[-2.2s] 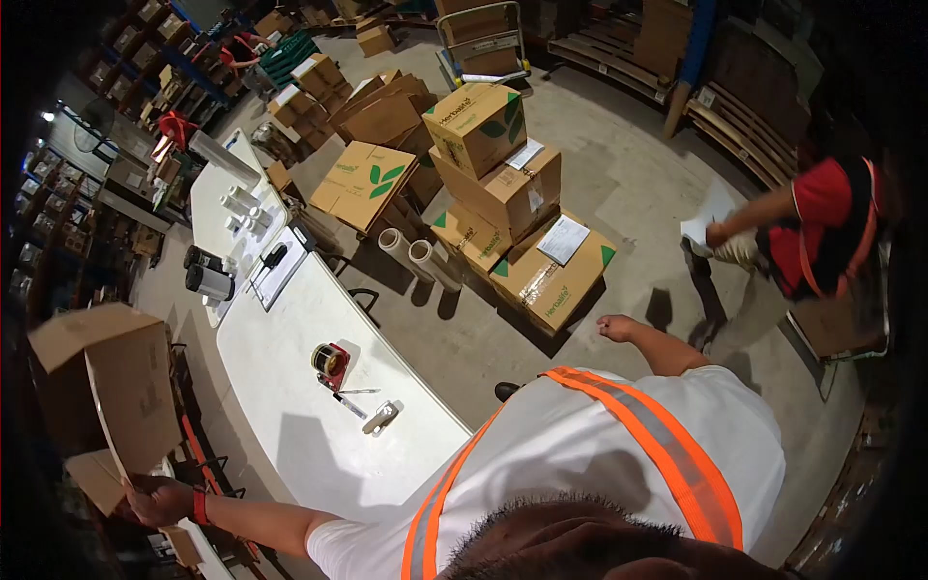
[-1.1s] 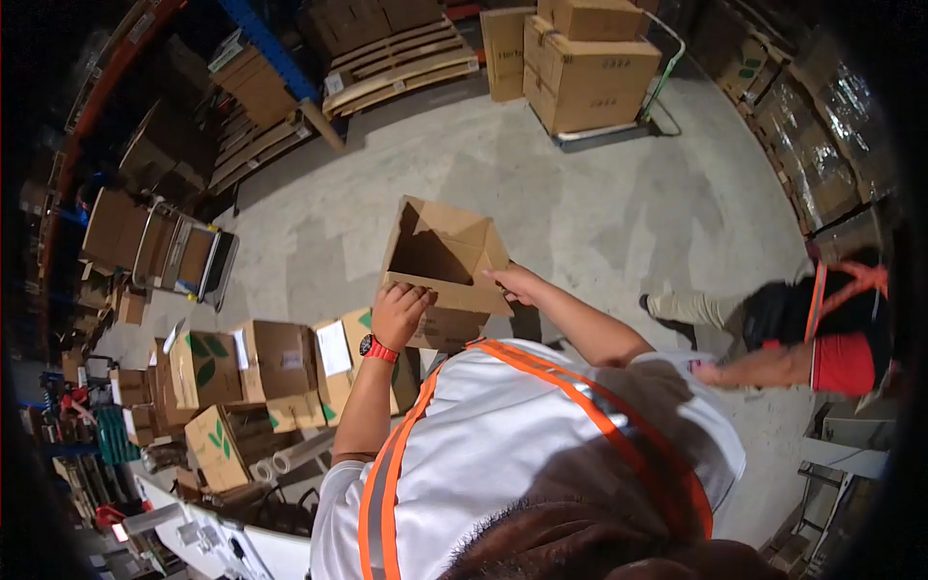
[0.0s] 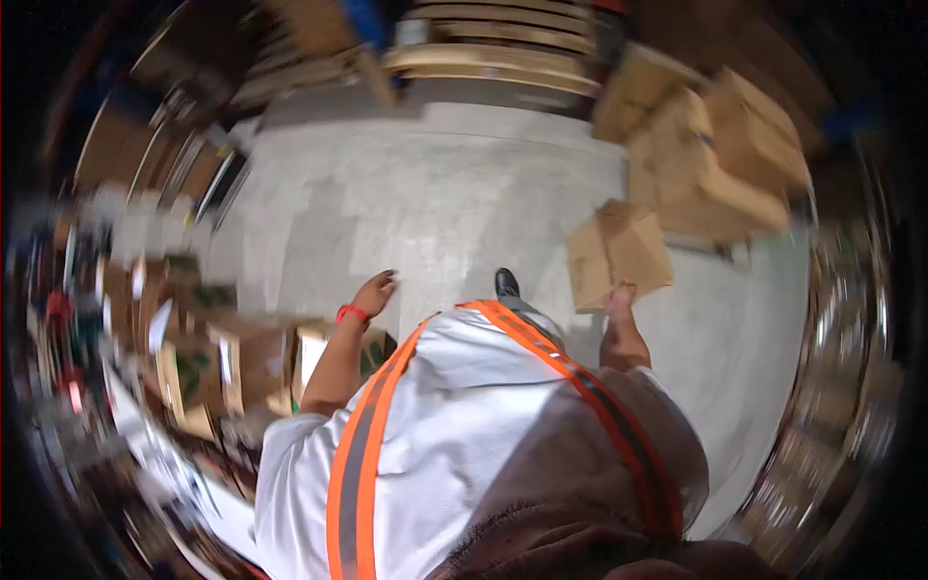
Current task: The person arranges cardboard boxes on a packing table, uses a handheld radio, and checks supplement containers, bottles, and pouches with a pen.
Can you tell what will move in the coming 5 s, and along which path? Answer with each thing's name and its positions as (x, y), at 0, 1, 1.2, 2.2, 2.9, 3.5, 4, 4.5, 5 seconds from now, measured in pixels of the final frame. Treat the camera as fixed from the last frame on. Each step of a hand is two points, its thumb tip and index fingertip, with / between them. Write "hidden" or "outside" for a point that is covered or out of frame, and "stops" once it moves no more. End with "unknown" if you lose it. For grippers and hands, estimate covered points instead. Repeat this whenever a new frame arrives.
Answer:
stack of flattened Herbalife boxes: (193, 386) (193, 386) (193, 386) (193, 386) (193, 386) (193, 386) (193, 392) (191, 393) (180, 404)
left hand: (396, 284)/(393, 273) (491, 452)/(488, 447) (472, 502)/(471, 499) (450, 528)/(455, 524) (317, 559)/(315, 555) (233, 508)/(231, 506) (221, 492)/(218, 496) stops
right hand: (622, 280)/(618, 279) (469, 301)/(472, 293) (495, 330)/(504, 316) (316, 445)/(316, 434) (321, 448)/(322, 438) (279, 423)/(287, 418) (204, 412)/(216, 402) (199, 412)/(205, 412) (185, 417)/(186, 416)

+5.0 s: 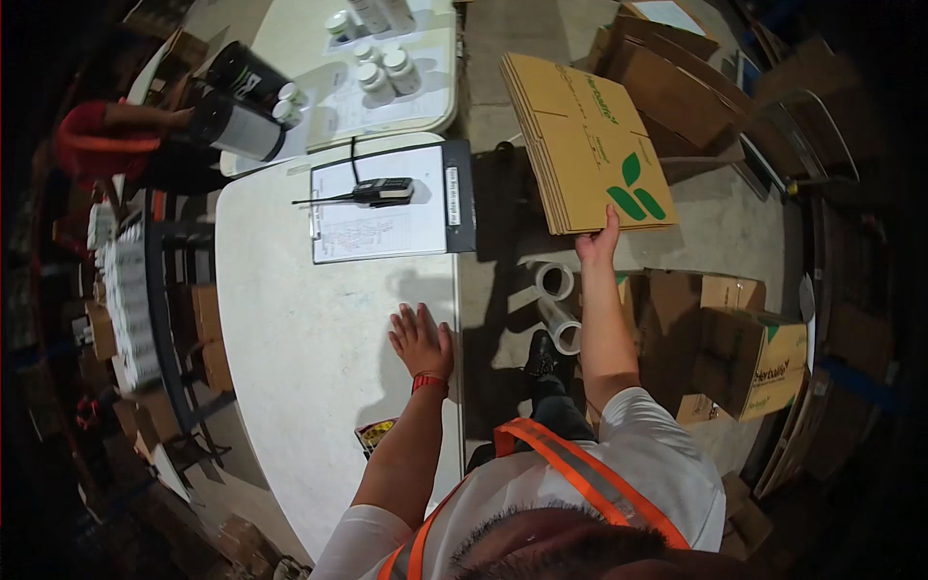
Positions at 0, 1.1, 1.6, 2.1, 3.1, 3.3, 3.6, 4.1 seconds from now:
stack of flattened Herbalife boxes: (590, 148) (629, 110) (314, 228) (286, 310) (299, 319) stops
taped cardboard Herbalife stool: (571, 172) (571, 172) (571, 172) (571, 172) (583, 164) (585, 159) (583, 156) (600, 155)
right hand: (610, 206)/(601, 197) (649, 207)/(627, 179) (387, 268)/(387, 242) (301, 326)/(324, 319) (593, 190)/(574, 194) (599, 194)/(580, 192) (617, 151)/(598, 143) (654, 110)/(639, 116)

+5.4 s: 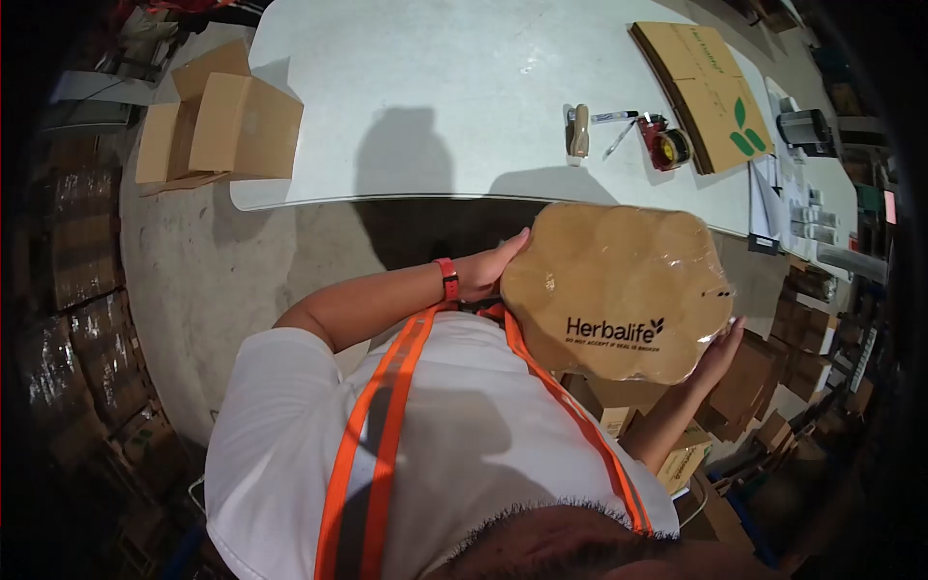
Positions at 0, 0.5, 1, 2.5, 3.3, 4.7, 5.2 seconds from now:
taped cardboard Herbalife stool: (616, 290) (531, 271) (460, 255) hidden hidden hidden hidden
black handheld radio: (773, 174) hidden hidden (772, 204) (752, 198) (708, 235) hidden
left hand: (529, 229)/(554, 240) (467, 234)/(487, 251) (407, 235)/(422, 243) (527, 165)/(536, 137) (530, 163)/(537, 138) (527, 168)/(541, 149) (529, 168)/(544, 149)
right hand: (740, 322)/(724, 317) (622, 277)/(616, 270) (533, 255)/(523, 253) (767, 213)/(779, 224) (763, 207)/(758, 193) (723, 228)/(716, 220) (724, 196)/(730, 204)

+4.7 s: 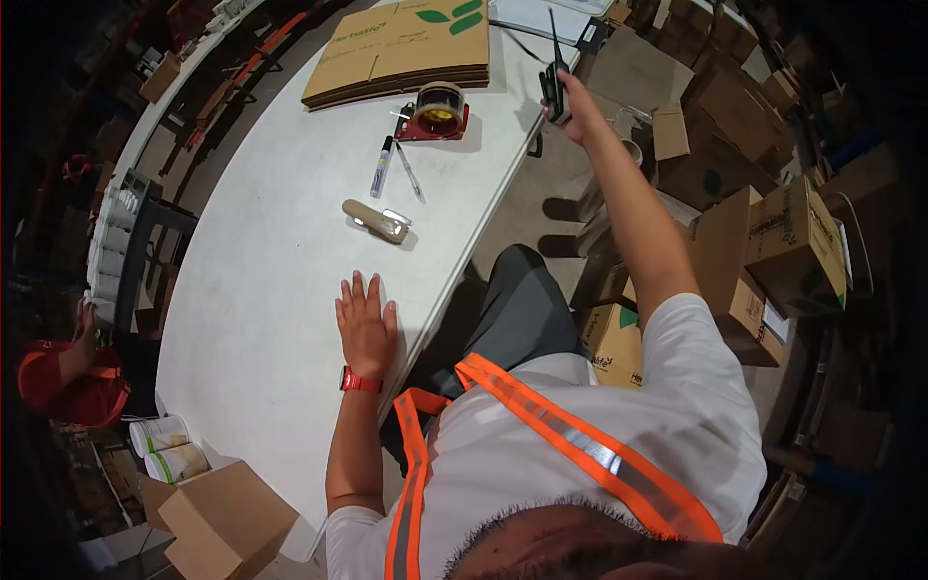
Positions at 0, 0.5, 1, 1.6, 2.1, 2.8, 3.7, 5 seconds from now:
black handheld radio: (554, 94) hidden hidden hidden hidden (520, 66) stops
roll of stretch film: (597, 235) (597, 235) (597, 235) (595, 233) (565, 263) (558, 254) (599, 244) (574, 239)
right hand: (551, 72)/(541, 80) (520, 63)/(534, 60) unknown

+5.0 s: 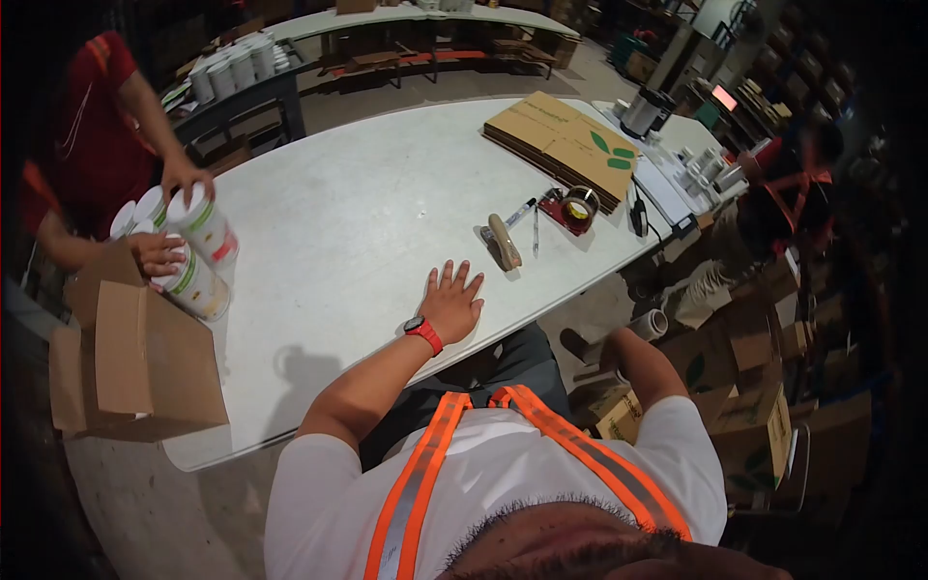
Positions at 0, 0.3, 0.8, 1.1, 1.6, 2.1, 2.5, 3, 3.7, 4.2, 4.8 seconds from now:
roll of stretch film: (594, 357) (583, 364) (569, 351) (600, 366) (599, 363) (593, 358) (594, 367) (600, 369) (598, 376) (592, 366) (591, 367)
right hand: (590, 368)/(594, 359) (579, 361)/(582, 348) (562, 357)/(563, 339) (612, 364)/(612, 350) (612, 365)/(602, 348) (593, 365)/(582, 344) (598, 353)/(591, 333) (623, 361)/(617, 345) (610, 360)/(607, 345) (621, 369)/(618, 358) (615, 368)/(612, 361)

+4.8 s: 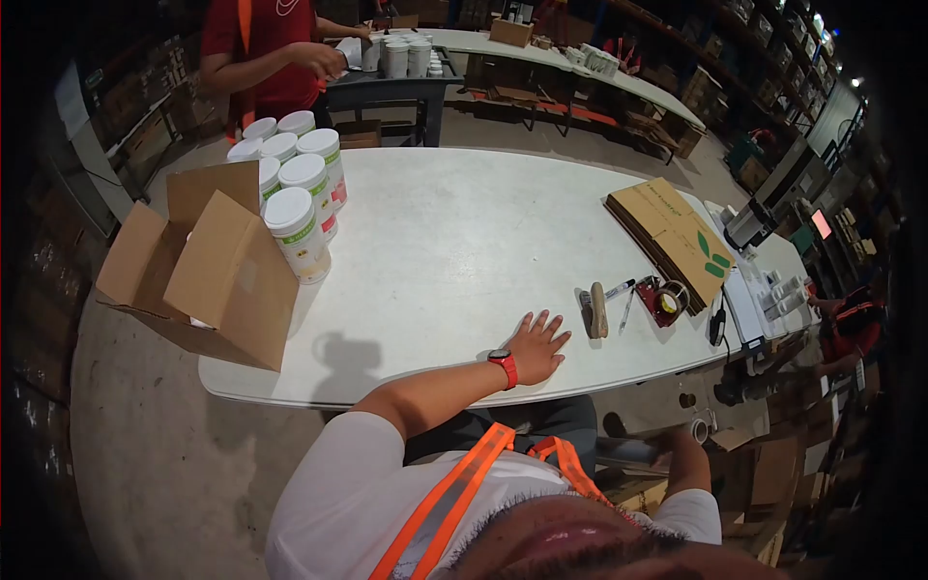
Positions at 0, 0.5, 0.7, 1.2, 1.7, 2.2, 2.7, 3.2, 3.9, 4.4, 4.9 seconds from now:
roll of stretch film: (628, 452) (616, 431) (624, 449) (613, 439) (599, 478) (599, 480) (598, 476) (597, 471) (610, 448) stops
right hand: (646, 462)/(646, 455) (632, 447)/(631, 438) (642, 457)/(642, 449) (622, 450)/(624, 444) (587, 469)/(592, 469) (583, 468)/(586, 472) (577, 479)/(572, 488) (597, 462)/(590, 474) (623, 428)/(623, 434) (636, 432)/(635, 437) (615, 433)/(623, 434)

